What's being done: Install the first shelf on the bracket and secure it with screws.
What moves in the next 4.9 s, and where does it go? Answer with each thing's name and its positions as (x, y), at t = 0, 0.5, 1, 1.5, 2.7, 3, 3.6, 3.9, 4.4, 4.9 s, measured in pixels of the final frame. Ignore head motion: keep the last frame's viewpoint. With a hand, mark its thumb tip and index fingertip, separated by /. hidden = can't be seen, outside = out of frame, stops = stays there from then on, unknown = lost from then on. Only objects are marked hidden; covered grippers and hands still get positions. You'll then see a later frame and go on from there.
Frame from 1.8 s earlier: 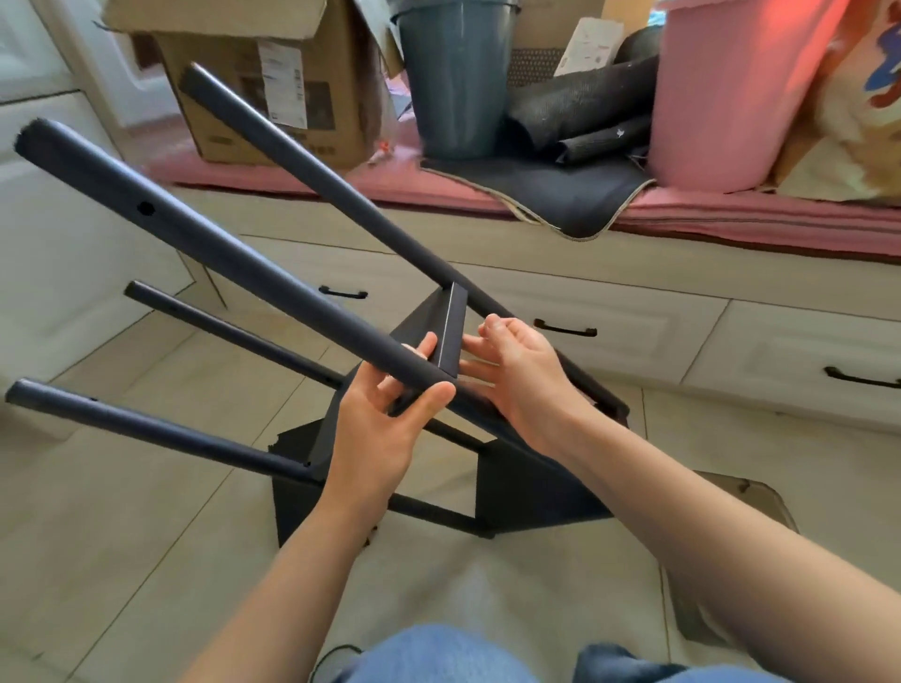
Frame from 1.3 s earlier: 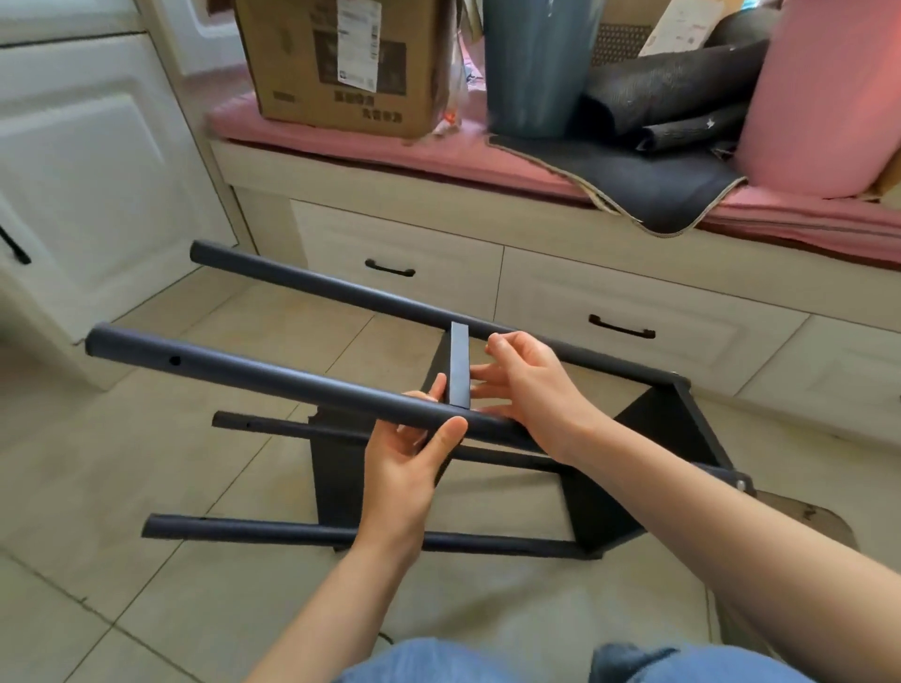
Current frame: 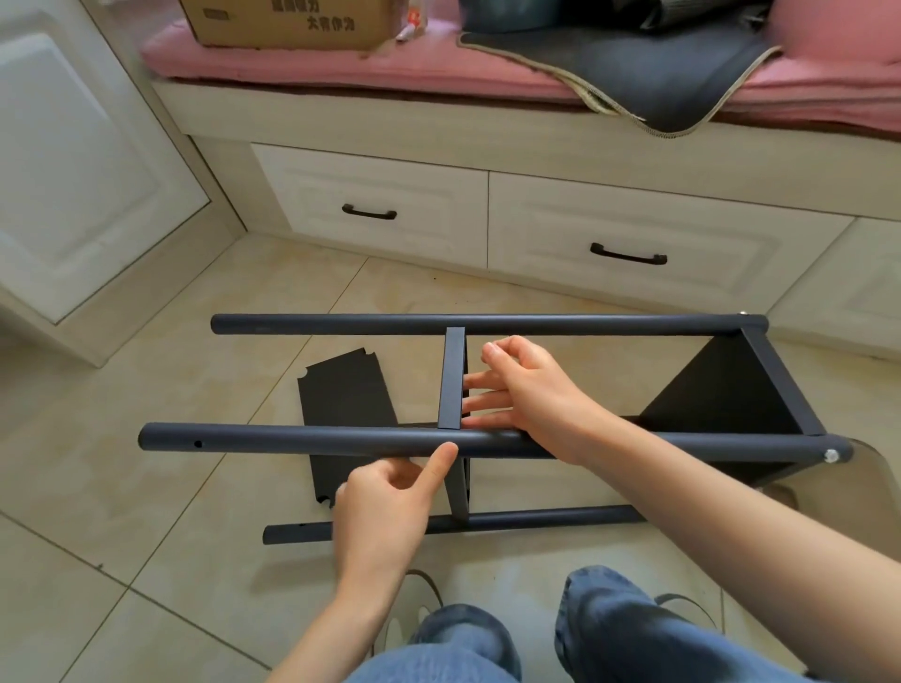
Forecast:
black metal shelf rack: (458, 415) (457, 422) (456, 426) (454, 428) (442, 451) (445, 428) (445, 425) (442, 421) stops
small silver nut: hidden hidden hidden hidden hidden hidden (481, 448) (465, 456) hidden hidden
left hand: (451, 446)/(439, 477) (459, 456)/(436, 374) (449, 511)/(458, 392) (454, 494)/(453, 419) (462, 517)/(439, 441) (457, 516)/(468, 423) (452, 518)/(453, 429) stops
right hand: (481, 345)/(474, 357) (478, 357)/(474, 372) (501, 326)/(498, 335) (456, 296)/(473, 303) (448, 320)/(467, 322) (450, 320)/(464, 324) (483, 445)/(471, 442) (460, 458)/(448, 449) (439, 480)/(442, 482) (438, 484)/(439, 499)

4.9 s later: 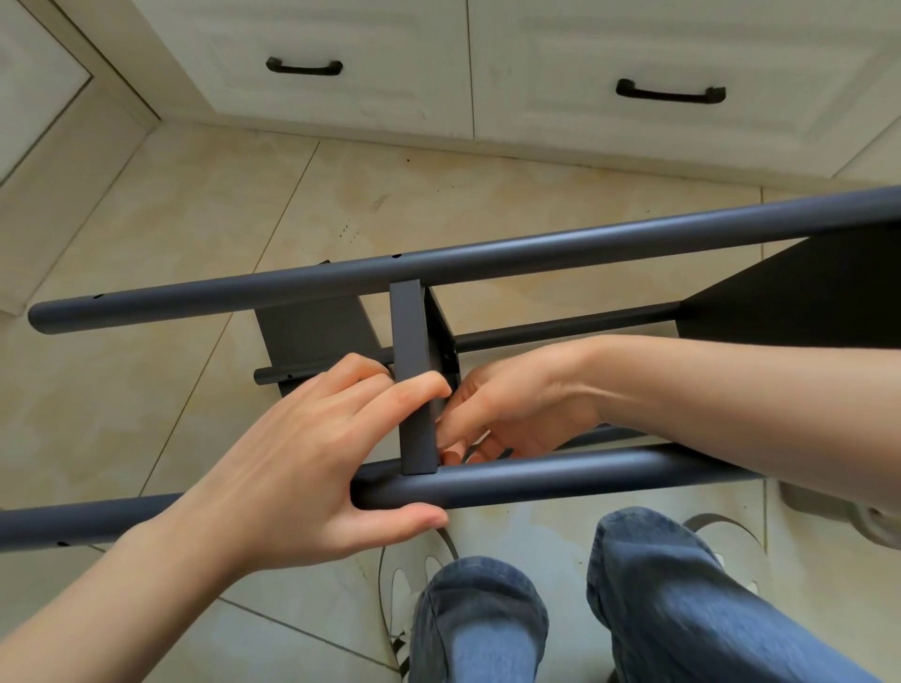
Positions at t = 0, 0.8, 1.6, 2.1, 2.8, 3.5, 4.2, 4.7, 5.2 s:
left hand: (449, 510)/(446, 385) (447, 510)/(445, 389) (446, 507)/(441, 387) (446, 517)/(444, 392) (449, 514)/(443, 389) (449, 512)/(444, 387) (449, 512)/(444, 387) (450, 508)/(443, 375) (449, 508)/(440, 367)

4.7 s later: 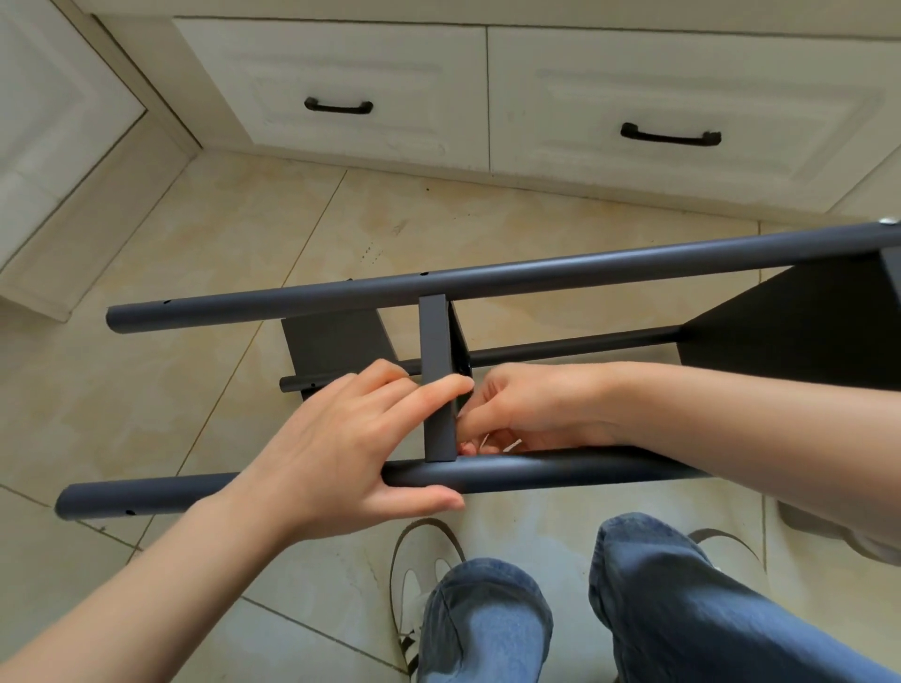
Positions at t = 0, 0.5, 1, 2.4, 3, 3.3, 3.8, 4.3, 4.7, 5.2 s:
black metal shelf rack: (442, 369) (439, 376) (442, 392) (553, 80) (703, 122) (704, 160) (609, 161) (569, 196) (574, 193) (577, 177)
left hand: (467, 495)/(462, 379) (466, 495)/(460, 372) (435, 478)/(407, 397) outside (663, 46)/outside (623, 158)/outside (500, 230)/(483, 114) (453, 309)/(434, 245) (426, 316)/(455, 289) (440, 315)/(482, 291)
right hand: (451, 440)/(454, 459) (455, 452)/(455, 459) (531, 265)/(524, 273) (720, 175)/(740, 133) (784, 282)/(802, 237) (753, 362)/(761, 318) (638, 375)/(639, 347) (630, 402)/(610, 376) (688, 259)/(651, 283) (640, 249)/(625, 234)

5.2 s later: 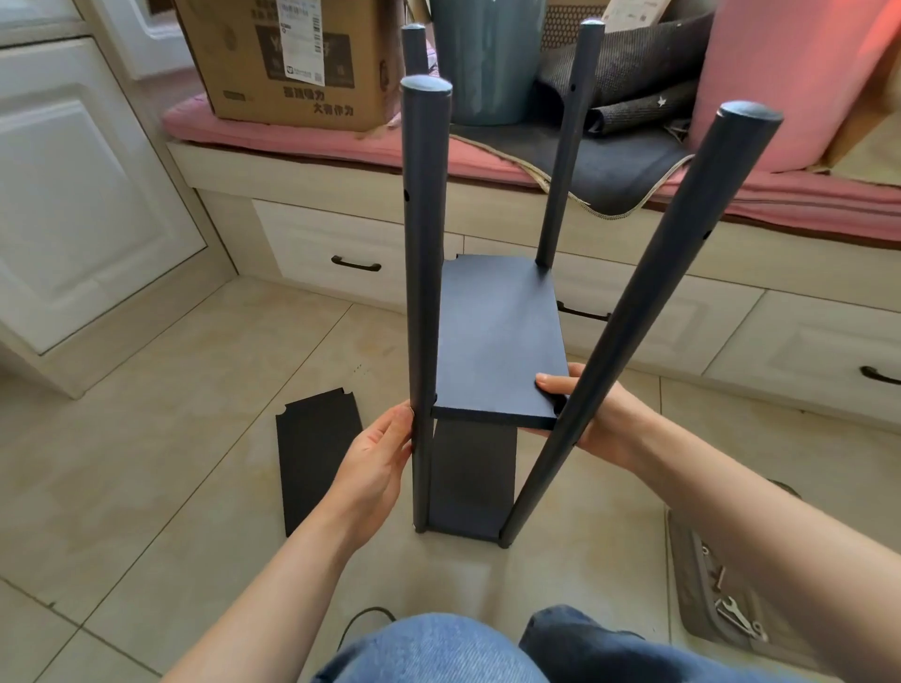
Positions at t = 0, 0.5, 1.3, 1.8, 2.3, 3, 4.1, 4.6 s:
black metal shelf rack: (496, 341) (492, 339) (490, 340) (485, 344) (488, 343) (471, 341) (494, 335) (521, 338)
translucent plastic hardware bin: (743, 589) (743, 589) (743, 589) (743, 589) (743, 589) (743, 589) (743, 589) (777, 564)
left hand: (411, 410)/(438, 399) (410, 413)/(438, 404) (376, 410)/(388, 422) (490, 405)/(501, 403) (483, 404)/(490, 403) (474, 403)/(472, 399) (548, 455)/(520, 372) (575, 450)/(537, 377)
right hand: (530, 383)/(528, 375) (526, 383)/(523, 371) (508, 396)/(518, 387) (527, 401)/(528, 394) (517, 434)/(519, 407) (512, 405)/(501, 402) (603, 421)/(584, 400) (701, 569)/(709, 576)

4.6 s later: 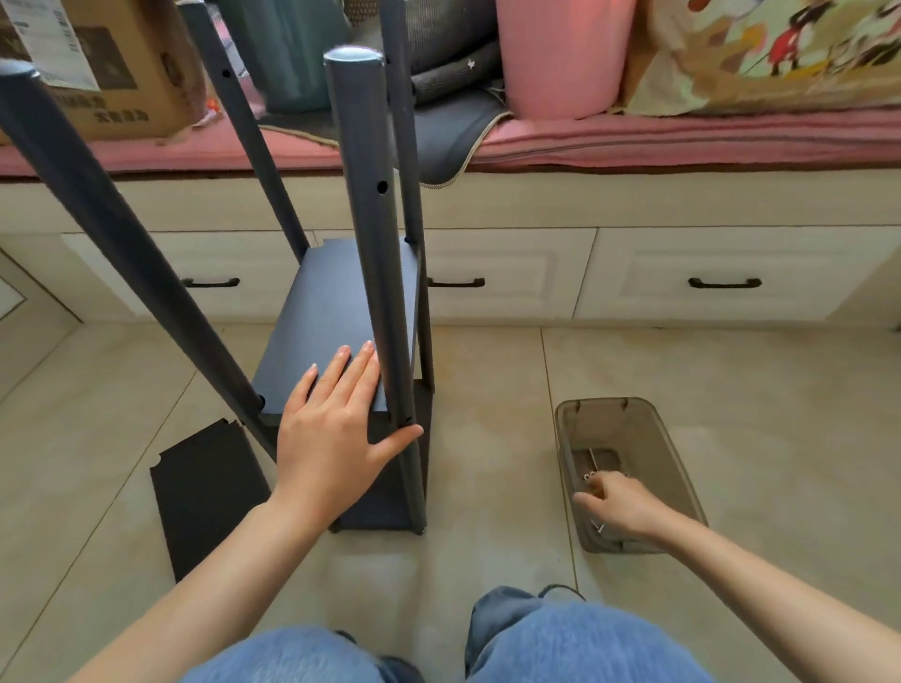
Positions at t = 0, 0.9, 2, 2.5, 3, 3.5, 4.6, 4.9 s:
black metal shelf rack: (342, 327) (345, 337) (340, 345) (338, 348) (322, 355) (319, 346) (302, 353) (321, 346)
translucent plastic hardware bin: (626, 472) (518, 475) (513, 490) stops
silver screw: hidden hidden hidden hidden (426, 344) (425, 339) (392, 350) (403, 373)
left hand: (415, 424)/(374, 361) (431, 428)/(383, 371) (428, 436)/(392, 393) (407, 441)/(386, 382) (351, 426)/(358, 420) (361, 404)/(371, 384) (339, 407)/(350, 384) (342, 409)/(354, 386)
right hand: (574, 495)/(586, 499) (471, 497)/(474, 484) (501, 513)/(495, 514) (488, 477)/(486, 476) (369, 358)/(369, 324) (377, 351)/(385, 352) (340, 366)/(348, 356) (432, 355)/(394, 370)

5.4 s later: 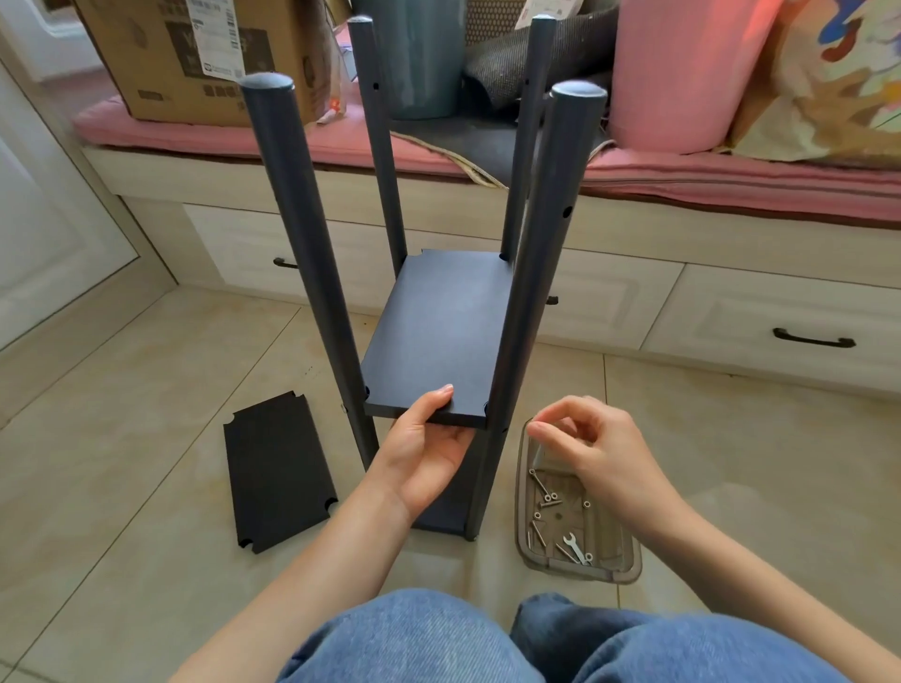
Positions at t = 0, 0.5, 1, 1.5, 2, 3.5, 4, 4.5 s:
silver screw: (525, 404) (527, 434) (519, 440) (515, 437) (508, 432) (505, 430) (506, 431) hidden
right hand: (529, 424)/(531, 432) (532, 442)/(533, 432) (514, 458)/(525, 445) (513, 455)/(521, 447) (505, 445)/(512, 440) (496, 439)/(514, 438) (501, 439)/(508, 438) (499, 431)/(508, 446)

